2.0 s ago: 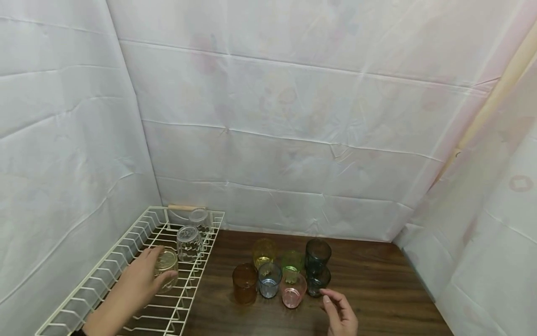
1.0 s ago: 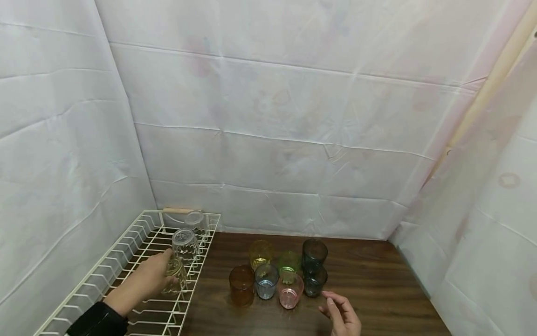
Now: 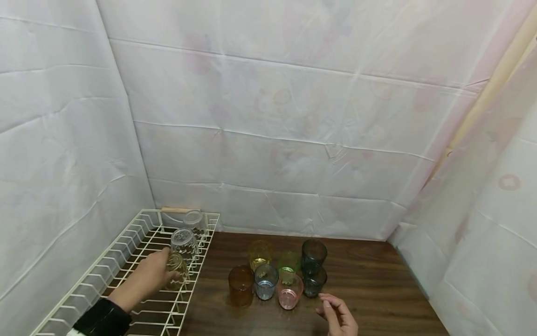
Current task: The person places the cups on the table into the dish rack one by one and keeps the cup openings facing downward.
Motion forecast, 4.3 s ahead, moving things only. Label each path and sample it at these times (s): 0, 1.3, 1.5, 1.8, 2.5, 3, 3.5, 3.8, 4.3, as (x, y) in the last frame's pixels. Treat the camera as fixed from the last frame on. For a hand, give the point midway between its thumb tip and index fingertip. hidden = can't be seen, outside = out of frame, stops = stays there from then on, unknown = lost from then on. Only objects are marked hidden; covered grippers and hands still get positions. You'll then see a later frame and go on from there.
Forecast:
left hand: (171, 268) (170, 265) (171, 263) (169, 259) (169, 265) (182, 283) (189, 295) (189, 295) (195, 295)
right hand: (324, 301) (318, 303) (313, 301) (304, 295) (288, 287) (284, 287) stops

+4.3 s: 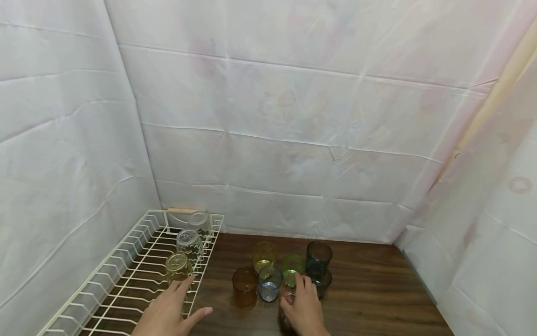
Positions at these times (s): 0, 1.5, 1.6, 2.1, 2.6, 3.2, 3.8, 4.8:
pink glass cup: (290, 294) (292, 293) (298, 293) (315, 296) (312, 298) (296, 304) (286, 311) (270, 307)
left hand: (199, 295) (200, 296) (201, 297) (204, 301) (218, 299) (272, 290) (289, 303) (268, 297)
right hand: (287, 289) (299, 293) (307, 293) (322, 292) (316, 293) (303, 298) (292, 303) (279, 301)

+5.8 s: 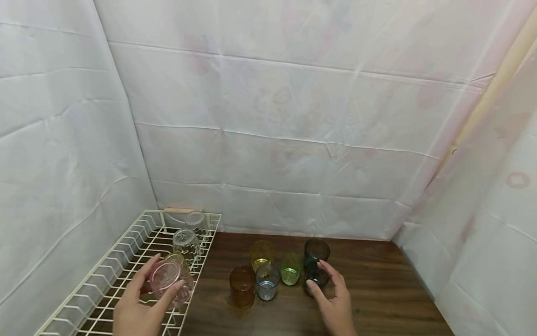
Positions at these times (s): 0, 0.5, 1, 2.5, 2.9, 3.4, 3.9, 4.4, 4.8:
pink glass cup: (171, 282) (149, 295) (157, 301) (168, 295) (168, 296) (167, 295) (167, 295) stops
left hand: (167, 272) (145, 285) (155, 295) (163, 291) (162, 291) (163, 292) (167, 286) (159, 283) (174, 287)
right hand: (313, 273) (326, 272) (328, 271) (330, 275) (328, 276) (327, 277) (323, 277) (322, 273) (319, 272)

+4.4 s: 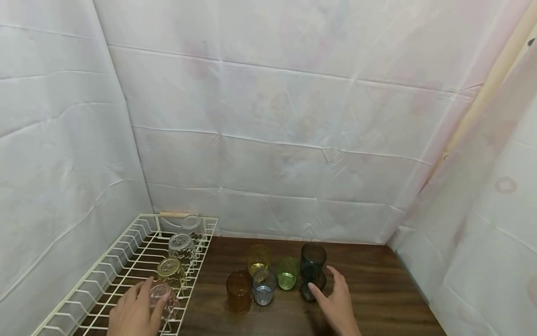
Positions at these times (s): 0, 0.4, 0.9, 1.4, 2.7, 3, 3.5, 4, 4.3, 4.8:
small gray glass cup: (313, 286) (313, 285) (312, 283) (310, 281) (309, 280) (311, 275) (299, 272) (286, 282) (282, 284) (274, 287)
left hand: (155, 288) (171, 292) (216, 321) (221, 326) (226, 318) (232, 308) (243, 293) (244, 284) (246, 285) (269, 284)
right hand: (318, 277) (316, 276) (312, 275) (310, 277) (309, 278) (312, 272) (310, 267) (295, 278) (291, 280) (284, 284)

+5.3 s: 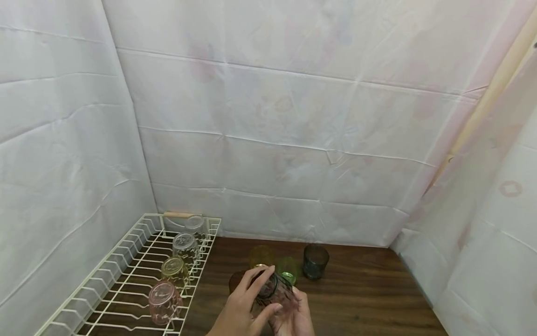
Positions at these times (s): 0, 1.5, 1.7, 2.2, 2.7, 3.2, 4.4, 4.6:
small gray glass cup: (276, 291) (266, 296) (261, 295) (221, 291) (156, 296) (142, 307) (131, 314) (130, 316)
left hand: (276, 288) (275, 296) (269, 294) (226, 288) (156, 288) (143, 294) (130, 302) (131, 306)
right hand: (281, 286) (268, 299) (267, 294) (285, 284) (314, 278) (335, 281) (342, 284) (342, 284)

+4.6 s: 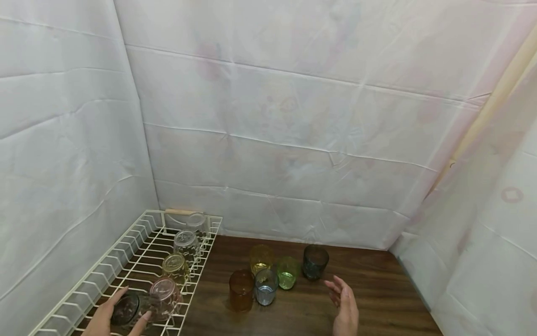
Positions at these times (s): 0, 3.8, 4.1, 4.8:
small gray glass cup: (131, 312) hidden hidden (144, 322)
right hand: (341, 285) (317, 257) stops

